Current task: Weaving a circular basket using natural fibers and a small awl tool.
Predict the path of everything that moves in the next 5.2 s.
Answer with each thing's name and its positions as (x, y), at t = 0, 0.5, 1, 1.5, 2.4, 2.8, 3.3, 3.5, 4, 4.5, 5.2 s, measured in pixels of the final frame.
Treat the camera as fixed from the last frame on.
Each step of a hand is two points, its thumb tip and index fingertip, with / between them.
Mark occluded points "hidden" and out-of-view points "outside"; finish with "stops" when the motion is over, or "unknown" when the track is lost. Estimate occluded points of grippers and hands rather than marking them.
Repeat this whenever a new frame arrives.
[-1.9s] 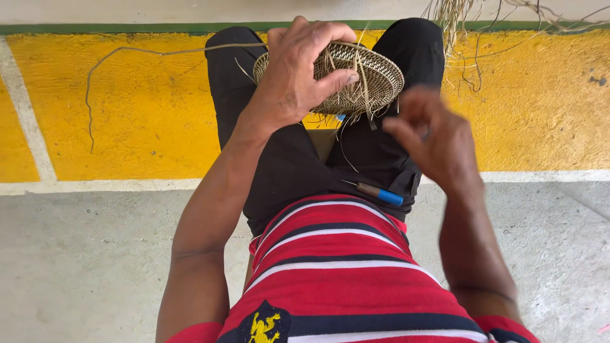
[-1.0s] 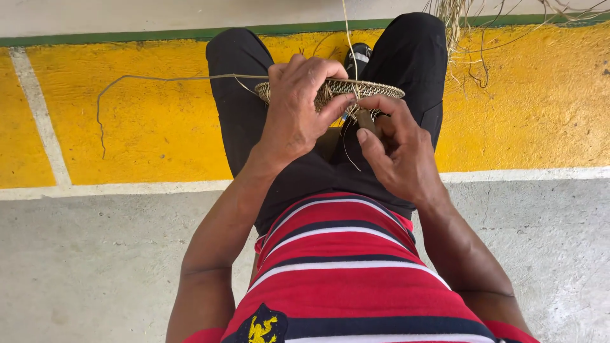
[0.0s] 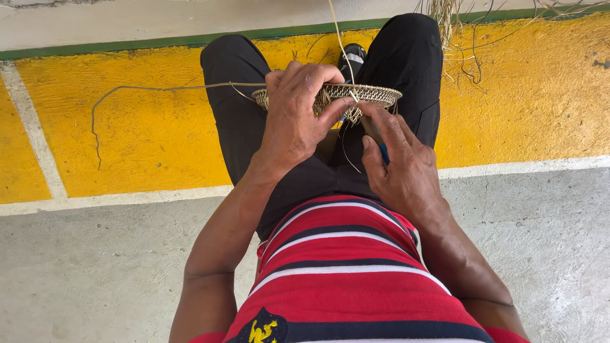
round woven fiber basket: (327, 98) (326, 98) (327, 98) (326, 103) (328, 96) (328, 96) (326, 84) (331, 97) (325, 101) (323, 101) (311, 107)
blue-handled awl: (374, 133) (368, 125) (369, 124) (363, 127) (362, 117) (356, 116) (372, 197) (373, 204) stops
thin pale weaving fiber strand: (340, 40) (347, 42) (350, 39) (350, 43) (352, 39) (354, 39) (341, 61) (336, 71) (338, 48) (338, 21) (324, 54)
left hand: (352, 103)/(341, 81) (353, 101)/(343, 79) (353, 97)/(337, 74) (353, 100)/(341, 72) (350, 96)/(345, 67) (346, 95)/(344, 68) (344, 75)/(320, 58) (325, 86)/(319, 65) (332, 83)/(330, 76) (333, 85)/(335, 75) (327, 64)/(322, 58)
right hand: (367, 141)/(363, 103) (361, 130)/(363, 92) (361, 128)/(358, 93) (360, 131)/(357, 92) (353, 121)/(349, 86) (352, 120)/(347, 82) (378, 206)/(380, 190) (384, 206)/(382, 193) (331, 58)/(337, 60) (337, 1)/(341, 10) outside

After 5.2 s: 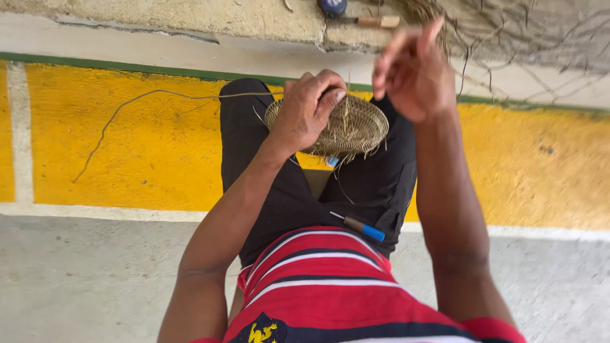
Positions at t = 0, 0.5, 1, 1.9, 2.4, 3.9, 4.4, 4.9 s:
round woven fiber basket: (327, 124) (327, 122) (330, 124) (321, 127) (327, 131) (337, 129) (338, 127) (341, 125)
thin pale weaving fiber strand: (349, 81) (395, 186) (337, 61) (359, 66) (370, 74) (355, 101) hidden hidden
left hand: (346, 92)/(341, 88) (351, 92)/(353, 93) (344, 87)/(340, 89) (345, 127)/(347, 91) (343, 145)/(352, 105) (348, 132)/(352, 105) (350, 136)/(351, 112) (340, 134)/(331, 87)
right hand: (425, 25)/(394, 50) (368, 112)/(362, 114) (417, 128)/(418, 123) (351, 123)/(352, 118) (351, 125)/(357, 119) (345, 71)/(339, 90) unknown

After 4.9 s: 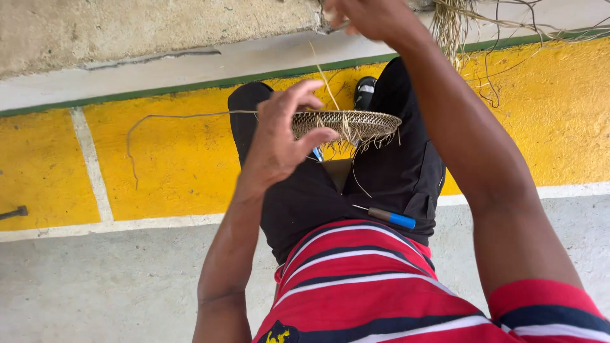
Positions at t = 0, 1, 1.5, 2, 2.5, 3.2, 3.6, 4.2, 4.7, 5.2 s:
round woven fiber basket: (335, 127) (331, 148) (325, 152) (328, 147) (330, 130) (324, 119) (322, 119) (325, 124) stops
thin pale weaving fiber strand: hidden (331, 95) (327, 98) (329, 96) (364, 75) (418, 86) (386, 161) (409, 54) (410, 41) (354, 68)
left hand: (337, 136)/(319, 88) (320, 165)/(318, 155) (324, 169)/(311, 158) (338, 162)/(336, 147) (348, 122)/(354, 110) (345, 101)/(355, 84) (351, 98)/(346, 93) (351, 102)/(349, 98) (353, 102)/(350, 96) (357, 103)/(352, 94)

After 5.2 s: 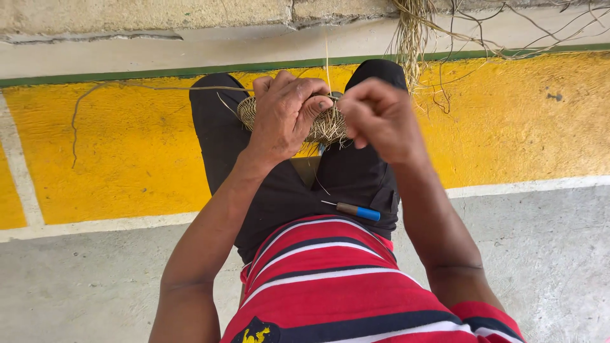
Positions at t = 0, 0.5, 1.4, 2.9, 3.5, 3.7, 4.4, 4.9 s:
round woven fiber basket: (301, 118) (300, 120) (297, 119) (313, 121) (315, 115) (312, 116) (316, 117) (311, 119)
thin pale weaving fiber strand: (328, 67) (408, 109) (318, 61) hidden (321, 58) (337, 54) (330, 51) (325, 49)
left hand: (331, 101)/(326, 92) (323, 96)/(322, 91) (312, 99)/(314, 94) (318, 116)/(336, 104) (318, 109)/(335, 98) (318, 109)/(332, 100) (322, 103)/(327, 87) (311, 109)/(324, 98)
right hand: (352, 101)/(351, 103) (477, 126)/(466, 127) (334, 117)/(339, 117) unknown

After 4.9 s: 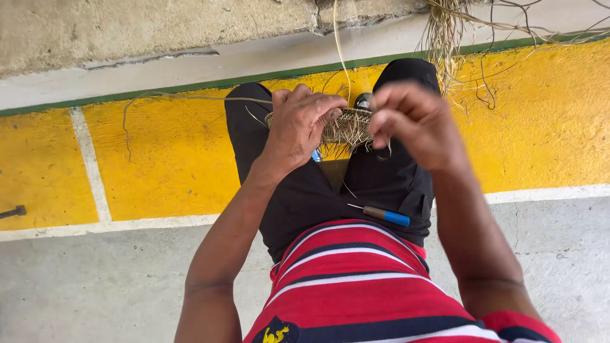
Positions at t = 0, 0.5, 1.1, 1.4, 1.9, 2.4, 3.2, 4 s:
thin pale weaving fiber strand: (341, 55) (340, 59) (346, 58) (353, 55) (363, 47) (383, 103) (365, 106) (342, 62)
right hand: (378, 115)/(376, 101) (413, 160)/(403, 159) (354, 131)/(358, 124) (348, 128)/(355, 123) (351, 125)/(353, 117) (343, 89)/(340, 90) (359, 87)/(338, 81) (353, 36)/(342, 22)

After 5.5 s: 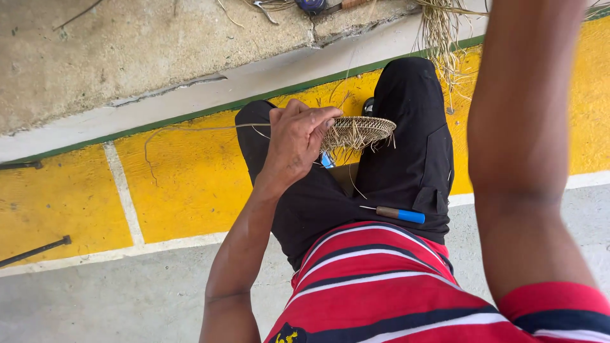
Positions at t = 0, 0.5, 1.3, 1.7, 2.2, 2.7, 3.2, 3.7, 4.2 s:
thin pale weaving fiber strand: (349, 71) (346, 78) (407, 138) (409, 167) (336, 90) (338, 95) (364, 151) (331, 72) hidden
left hand: (334, 124)/(339, 112) (325, 127)/(340, 111) (330, 125)/(340, 111) (330, 131)/(341, 118) (332, 134)/(344, 123) (335, 134)/(345, 122) (337, 131)/(347, 118) (337, 125)/(345, 115) (318, 127)/(335, 109)
right hand: (378, 3)/outside (360, 132)/(365, 128) (345, 127)/(346, 119) (355, 122)/(348, 112) (349, 52)/(345, 55) (344, 44)/(340, 52) (352, 98)/(349, 100) (320, 14)/(324, 18) unknown

